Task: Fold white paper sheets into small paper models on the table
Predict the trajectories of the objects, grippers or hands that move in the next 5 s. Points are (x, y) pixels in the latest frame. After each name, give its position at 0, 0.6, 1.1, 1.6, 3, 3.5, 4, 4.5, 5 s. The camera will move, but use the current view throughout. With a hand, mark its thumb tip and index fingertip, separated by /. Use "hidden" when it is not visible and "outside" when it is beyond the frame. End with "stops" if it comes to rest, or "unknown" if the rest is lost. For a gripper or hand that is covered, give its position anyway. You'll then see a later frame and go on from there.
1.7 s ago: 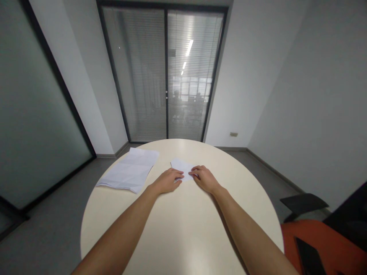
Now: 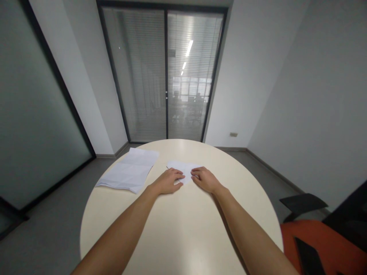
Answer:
left hand: (182, 184)/(186, 178) (184, 185)/(185, 179) (184, 185)/(184, 182) (181, 178)/(180, 178) (184, 180)/(184, 177) (182, 175)/(182, 177) (180, 174)/(180, 175) (178, 175)/(180, 174) (177, 176)/(180, 174)

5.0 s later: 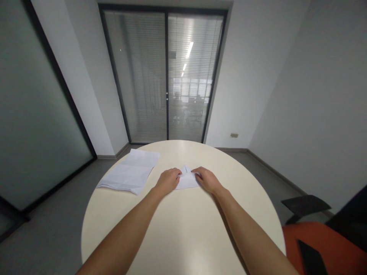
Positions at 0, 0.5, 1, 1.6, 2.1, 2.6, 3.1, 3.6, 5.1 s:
folded white paper sheet: (187, 179) (189, 179) (190, 178) (185, 174) (184, 176) (186, 174) (187, 173) (190, 182) (184, 170)
left hand: (178, 177)/(181, 175) (182, 180)/(187, 179) (183, 182)/(186, 182) (182, 179)/(185, 177) (180, 179)/(181, 174) (182, 181)/(184, 175) (185, 181)/(185, 178) (184, 183)/(188, 180) (184, 180)/(183, 175)
right hand: (197, 175)/(192, 172) (197, 175)/(191, 173) (203, 173)/(198, 166) (187, 180)/(185, 172) (187, 183)/(188, 171) (188, 183)/(189, 171) (189, 180)/(190, 171) (191, 182)/(186, 174) (191, 179)/(187, 178)

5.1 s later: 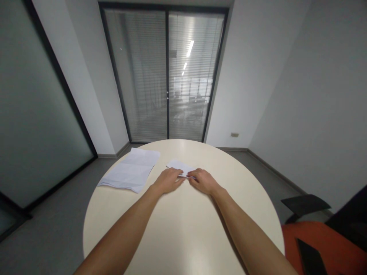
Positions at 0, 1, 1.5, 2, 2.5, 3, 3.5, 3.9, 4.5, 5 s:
folded white paper sheet: (184, 170) (186, 168) (186, 165) (187, 174) (191, 176) (188, 176) (189, 177) (187, 175) (182, 169) (182, 169)
left hand: (183, 179)/(183, 174) (176, 169)/(176, 169) (174, 165)/(174, 164) (173, 168)/(174, 166) (185, 180)/(187, 180) (186, 179)/(187, 180) (183, 182)/(188, 181) (181, 180)/(186, 181) (182, 179)/(184, 175) (182, 179)/(185, 176)
right hand: (190, 178)/(186, 177) (198, 173)/(196, 169) (200, 167)/(198, 166) (200, 168)/(202, 162) (203, 170)/(203, 165) (189, 179)/(187, 173) (194, 176)/(194, 169) (193, 176)/(191, 172) (189, 180)/(187, 177) (190, 180)/(189, 177)

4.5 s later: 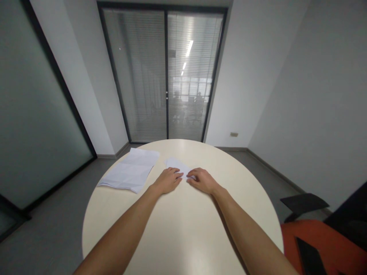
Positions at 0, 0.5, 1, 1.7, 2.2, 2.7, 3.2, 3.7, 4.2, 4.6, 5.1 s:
folded white paper sheet: (181, 169) (181, 169) (181, 168) (181, 168) (182, 167) (187, 168) (190, 170) (189, 170) (187, 170) (189, 173) (190, 174)
left hand: (181, 179)/(184, 175) (182, 178)/(184, 175) (183, 180)/(187, 178) (186, 183)/(189, 180) (185, 183)/(188, 180) (182, 179)/(184, 176) (181, 179)/(183, 175) (178, 177)/(182, 178) stops
right hand: (188, 179)/(186, 177) (189, 180)/(188, 177) (190, 176)/(188, 177) (192, 174)/(190, 173) (195, 177)/(188, 177) (194, 180)/(187, 180) (191, 182)/(184, 181) (190, 181)/(184, 178) (191, 179)/(185, 177) (201, 173)/(201, 170) (203, 172)/(203, 170)

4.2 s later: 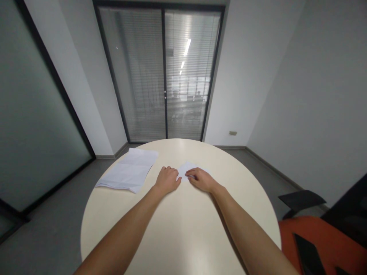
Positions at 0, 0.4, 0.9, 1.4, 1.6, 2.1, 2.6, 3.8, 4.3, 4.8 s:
right hand: (190, 179)/(184, 176) (200, 172)/(200, 169) (201, 171)/(202, 169) (205, 171)/(205, 170) (206, 171)/(205, 170) (206, 171)/(203, 169) (205, 171)/(201, 169) (195, 178)/(199, 179) (197, 177)/(200, 179) (197, 175)/(197, 176)

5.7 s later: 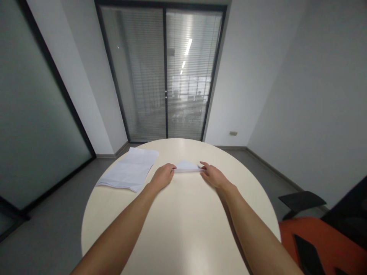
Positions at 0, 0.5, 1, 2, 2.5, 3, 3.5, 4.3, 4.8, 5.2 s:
left hand: (172, 171)/(176, 169) (171, 170)/(175, 164) (170, 171)/(176, 165) (178, 173)/(179, 174) stops
right hand: (202, 173)/(200, 163) (203, 169)/(202, 164) (201, 169)/(204, 160) (200, 171)/(198, 171) (199, 171)/(200, 166) (188, 177)/(190, 168) (191, 174)/(189, 172) stops

